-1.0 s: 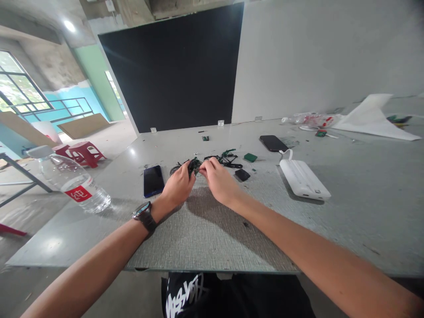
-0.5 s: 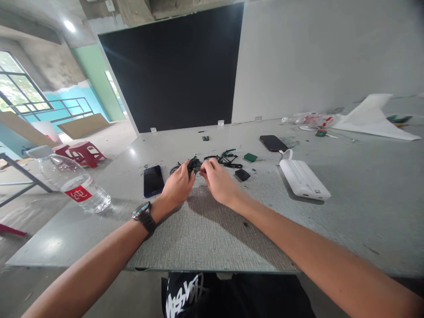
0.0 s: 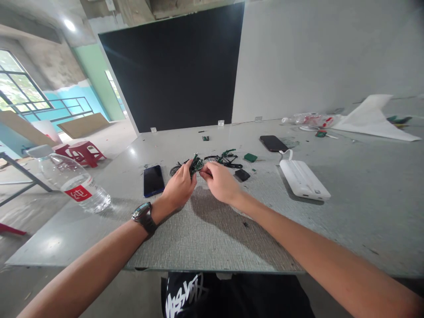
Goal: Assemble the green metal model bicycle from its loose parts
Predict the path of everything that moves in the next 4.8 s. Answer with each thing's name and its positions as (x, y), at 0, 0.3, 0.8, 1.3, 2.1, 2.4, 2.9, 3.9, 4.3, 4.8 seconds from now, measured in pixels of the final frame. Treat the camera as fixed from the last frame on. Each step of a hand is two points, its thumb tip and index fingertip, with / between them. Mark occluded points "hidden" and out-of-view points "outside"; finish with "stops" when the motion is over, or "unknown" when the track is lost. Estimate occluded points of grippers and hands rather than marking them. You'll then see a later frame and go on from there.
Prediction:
green model bicycle frame with rear wheel: (195, 165) (196, 163) (197, 162) (197, 160) (195, 162) (194, 161) (186, 161) (186, 162) stops
left hand: (194, 177)/(198, 164) (198, 177)/(194, 155) (198, 176)/(196, 153) (197, 176)/(197, 151) (196, 177)/(194, 153) (196, 177)/(193, 153) (201, 173)/(192, 164) (191, 163)/(186, 163) (189, 164)/(182, 164) (195, 166)/(195, 164)
right hand: (203, 172)/(205, 178) (202, 171)/(204, 176) (202, 170)/(204, 176) (202, 170)/(204, 176) (202, 169)/(201, 179) (202, 168)/(200, 180) (203, 165)/(204, 175) (203, 162)/(208, 175) (199, 168)/(201, 175) (198, 168)/(201, 175)

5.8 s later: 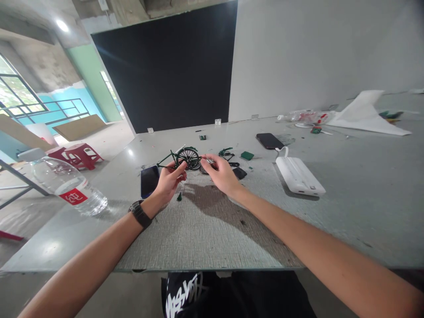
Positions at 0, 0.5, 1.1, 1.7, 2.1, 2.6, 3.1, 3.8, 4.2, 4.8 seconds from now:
small screwdriver: (209, 161) (211, 159) (205, 169) (212, 158) (212, 159) (211, 160) stops
left hand: (188, 162)/(185, 165) (191, 164)/(188, 166) (189, 164)/(186, 165) (193, 170)/(189, 168) (193, 169)/(189, 168) (193, 169)/(189, 170) (196, 173)/(193, 169) (195, 172)/(191, 170) stops
right hand: (200, 159)/(198, 160) (202, 157)/(200, 157) (194, 167)/(194, 166) (199, 162)/(199, 159) stops

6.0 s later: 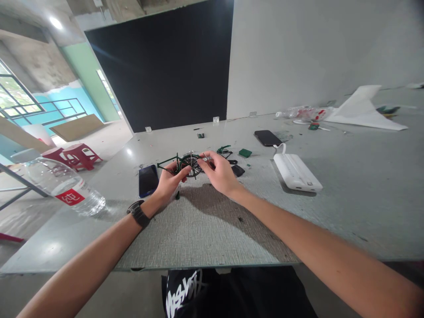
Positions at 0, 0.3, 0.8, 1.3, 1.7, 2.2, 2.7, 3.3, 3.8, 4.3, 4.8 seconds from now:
green model bicycle frame with rear wheel: (185, 165) (185, 165) (185, 165) (187, 167) (192, 164) (191, 162) (191, 163) (191, 164) (190, 163) (184, 160) (175, 157)
left hand: (191, 166)/(187, 172) (189, 164)/(187, 172) (189, 163)/(187, 172) (193, 167)/(191, 170) (193, 167)/(191, 171) (192, 166)/(190, 167) (190, 165)/(188, 169) (191, 167)/(190, 171) (191, 167)/(190, 168) (185, 162)/(183, 168) (175, 158)/(174, 164)
right hand: (198, 159)/(199, 160) (199, 157)/(199, 160) (198, 158)/(199, 161) (198, 158)/(197, 160) (205, 154)/(204, 158) (205, 156)/(203, 160) (205, 156)/(203, 160) (204, 158)/(203, 161) (204, 161)/(204, 161) (215, 148)/(211, 153) (232, 152)/(226, 151)

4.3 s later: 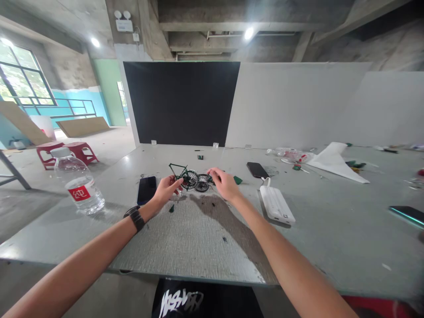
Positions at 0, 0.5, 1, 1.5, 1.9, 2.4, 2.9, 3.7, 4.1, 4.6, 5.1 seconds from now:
left hand: (184, 179)/(182, 184) (177, 174)/(174, 179) (178, 175)/(176, 180) (180, 176)/(177, 182) stops
right hand: (211, 172)/(207, 176) (224, 178)/(220, 175) (217, 187)/(218, 187) (216, 187)/(217, 187) (219, 184)/(219, 188) (216, 184)/(214, 181) (215, 186)/(215, 185) (206, 177)/(206, 179) (210, 179)/(210, 180) (227, 175)/(226, 175) (229, 180)/(229, 180)

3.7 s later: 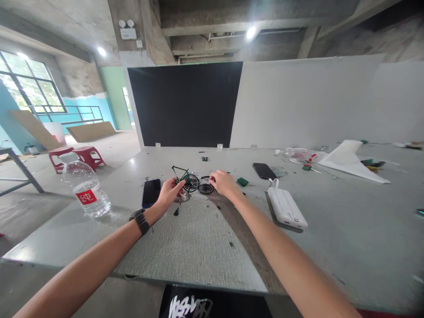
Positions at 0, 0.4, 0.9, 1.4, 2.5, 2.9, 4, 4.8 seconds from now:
green model bicycle frame with rear wheel: (186, 180) (186, 181) (185, 181) (185, 181) (185, 181) (185, 181) (177, 175) (174, 174)
left hand: (186, 181)/(182, 186) (186, 181)/(182, 186) (186, 181)/(182, 187) (186, 181)/(182, 187) (185, 181)/(182, 187) (185, 181)/(182, 187) (178, 176)/(174, 181) (174, 174)/(171, 180)
right hand: (210, 180)/(211, 181) (214, 181)/(214, 183) (232, 177)/(230, 177) (234, 182)/(234, 183) (233, 184)/(232, 185) (233, 185)/(232, 185) (202, 194)/(202, 187) (206, 191)/(206, 188)

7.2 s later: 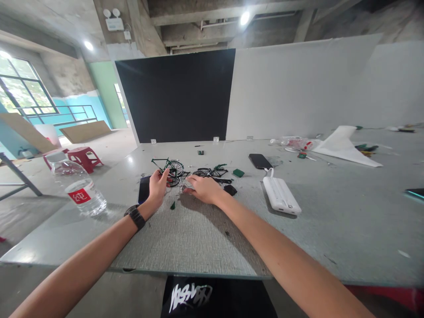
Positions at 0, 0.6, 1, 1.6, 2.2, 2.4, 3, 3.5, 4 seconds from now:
right hand: (184, 190)/(185, 180) (181, 191)/(181, 185) (182, 190)/(184, 187) (214, 172)/(213, 170) (212, 174)/(210, 175) (213, 174)/(212, 176) (213, 174)/(209, 174) (213, 174)/(210, 175) (216, 172)/(213, 173)

